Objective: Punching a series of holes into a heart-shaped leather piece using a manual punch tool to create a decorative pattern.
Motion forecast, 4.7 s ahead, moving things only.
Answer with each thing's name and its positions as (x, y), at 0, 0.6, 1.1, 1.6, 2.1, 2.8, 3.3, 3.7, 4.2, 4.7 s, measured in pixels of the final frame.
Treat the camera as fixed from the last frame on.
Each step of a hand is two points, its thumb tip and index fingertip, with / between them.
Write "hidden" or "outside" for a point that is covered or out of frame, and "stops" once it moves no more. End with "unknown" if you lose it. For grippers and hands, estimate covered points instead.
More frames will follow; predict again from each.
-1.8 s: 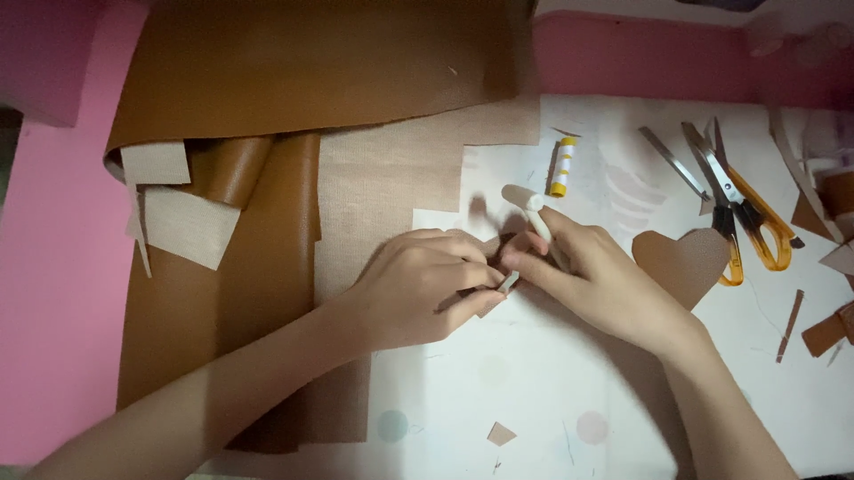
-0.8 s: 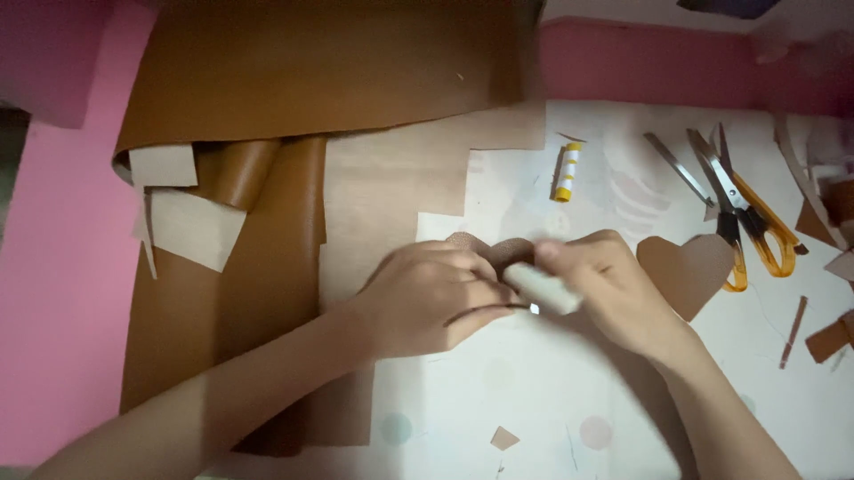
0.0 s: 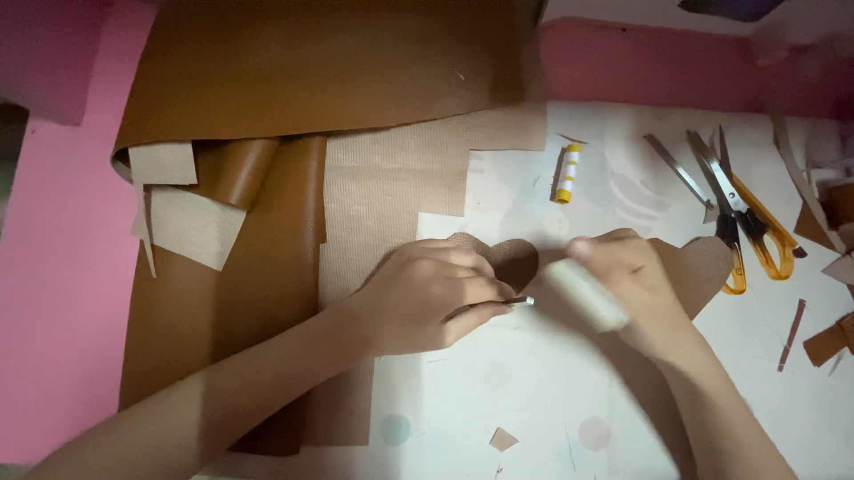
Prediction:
small white mallet: (588, 293) (550, 296) (625, 239) (527, 211) (527, 212) (539, 292) (564, 295) (548, 292) (553, 205) (549, 203)
metal punch tool: (519, 301) (514, 302) (522, 306) (506, 287) (508, 277) (513, 301) (523, 302) (521, 304) (520, 286) (528, 278)
left hand: (509, 302)/(508, 300) (508, 306)/(502, 302) (510, 305)/(509, 302) (507, 297)/(505, 291) (510, 291)/(501, 296) (512, 301)/(505, 300) (513, 306)/(497, 309) (513, 305)/(499, 308) (506, 296)/(485, 308) (514, 294)/(502, 288)
right hand: (562, 253)/(580, 309) (550, 250)/(580, 313) (610, 203)/(602, 275) (538, 225)/(509, 268) (536, 228)/(514, 276) (562, 261)/(583, 315) (574, 251)/(591, 311) (568, 254)/(593, 308) (567, 211)/(521, 252) (557, 215)/(520, 253)

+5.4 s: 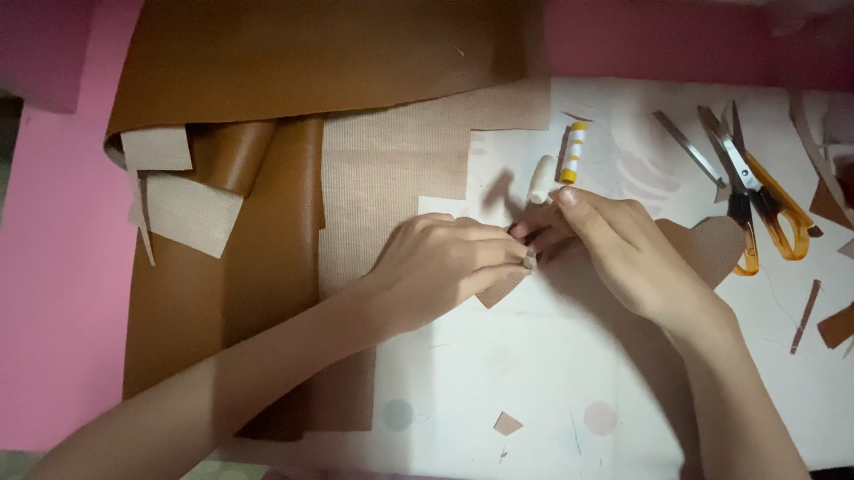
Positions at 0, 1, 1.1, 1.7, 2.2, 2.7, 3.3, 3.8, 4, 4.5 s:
small white mallet: (544, 184) (568, 261) (632, 254) (557, 197) (547, 202) (545, 205) (624, 241) (610, 257) stops
metal punch tool: (530, 260) (539, 271) (541, 267) (538, 259) (535, 239) (536, 262) (540, 260) (532, 266) stops
left hand: (519, 270)/(525, 264) (536, 268)/(484, 289) (529, 264)/(478, 289) (525, 269)/(516, 276) (520, 259)/(525, 248) (519, 266)/(531, 264) (516, 261)/(514, 272) (523, 269)/(533, 263) (525, 266)/(519, 275) (528, 264)/(518, 266)
right hand: (559, 191)/(518, 236) (585, 214)/(644, 269) (595, 210)/(653, 265) (579, 183)/(545, 235) (565, 190)/(542, 238) (564, 190)/(528, 235) (612, 198)/(647, 258) (579, 215)/(624, 271) (593, 207)/(603, 273) (576, 211)/(608, 265)

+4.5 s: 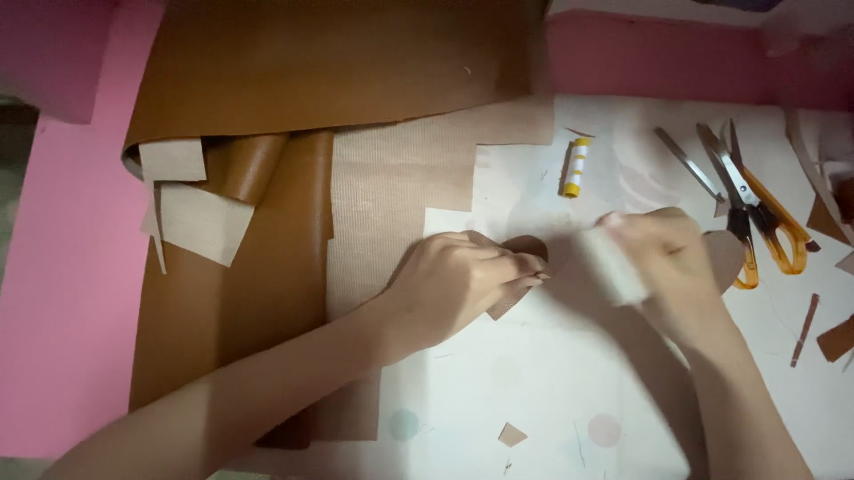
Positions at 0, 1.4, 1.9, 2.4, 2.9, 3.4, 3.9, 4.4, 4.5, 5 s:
small white mallet: (614, 265) (567, 195) (565, 257) (560, 267) (558, 270) (563, 206) (554, 207) (545, 246) stops
metal punch tool: (539, 276) (535, 274) (538, 270) (535, 262) (531, 255) (527, 246) (527, 243) stops
left hand: (534, 277)/(525, 279) (528, 282)/(538, 271) (523, 271)/(517, 278) (513, 272)/(529, 269) (536, 277)/(510, 278) (532, 257)/(530, 261) (530, 253)/(519, 265) (524, 259)/(513, 265) (526, 258)/(514, 264) (525, 262)/(506, 271)
right hand: (581, 227)/(613, 280) (574, 203)/(541, 248) (590, 225)/(617, 276) (585, 229)/(620, 276) (578, 225)/(596, 278) (590, 191)/(587, 259) (590, 192)/(572, 251) (572, 214)/(579, 273) stops

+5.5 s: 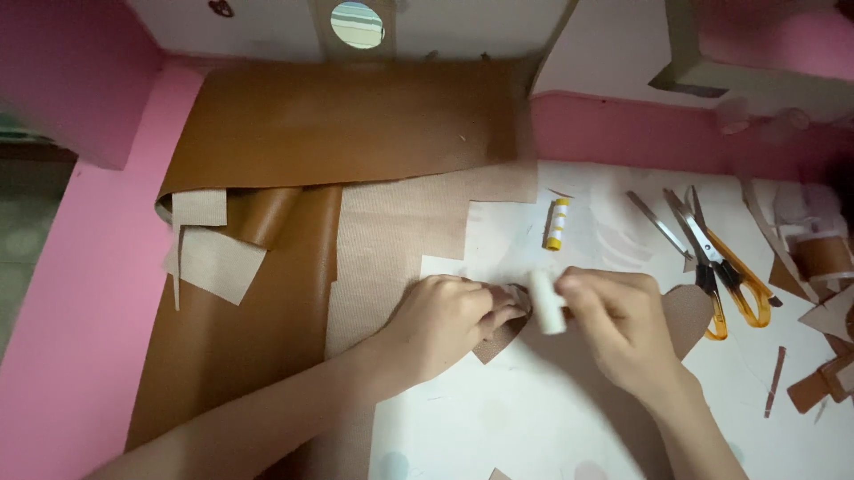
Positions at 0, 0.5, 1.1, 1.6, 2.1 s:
small white mallet: (548, 301) (599, 208) (545, 288) (550, 283) (571, 278)
metal punch tool: (515, 296) (509, 288) (509, 275) (519, 294) (522, 298)
left hand: (509, 313)/(494, 316) (513, 305)/(516, 313) (516, 300)/(512, 312) (525, 301)/(530, 308) (526, 313)/(527, 311)
right hand: (565, 272)/(578, 332) (597, 247)/(584, 255) (517, 336)/(528, 315) (520, 340)/(535, 314) (578, 326)/(565, 289)

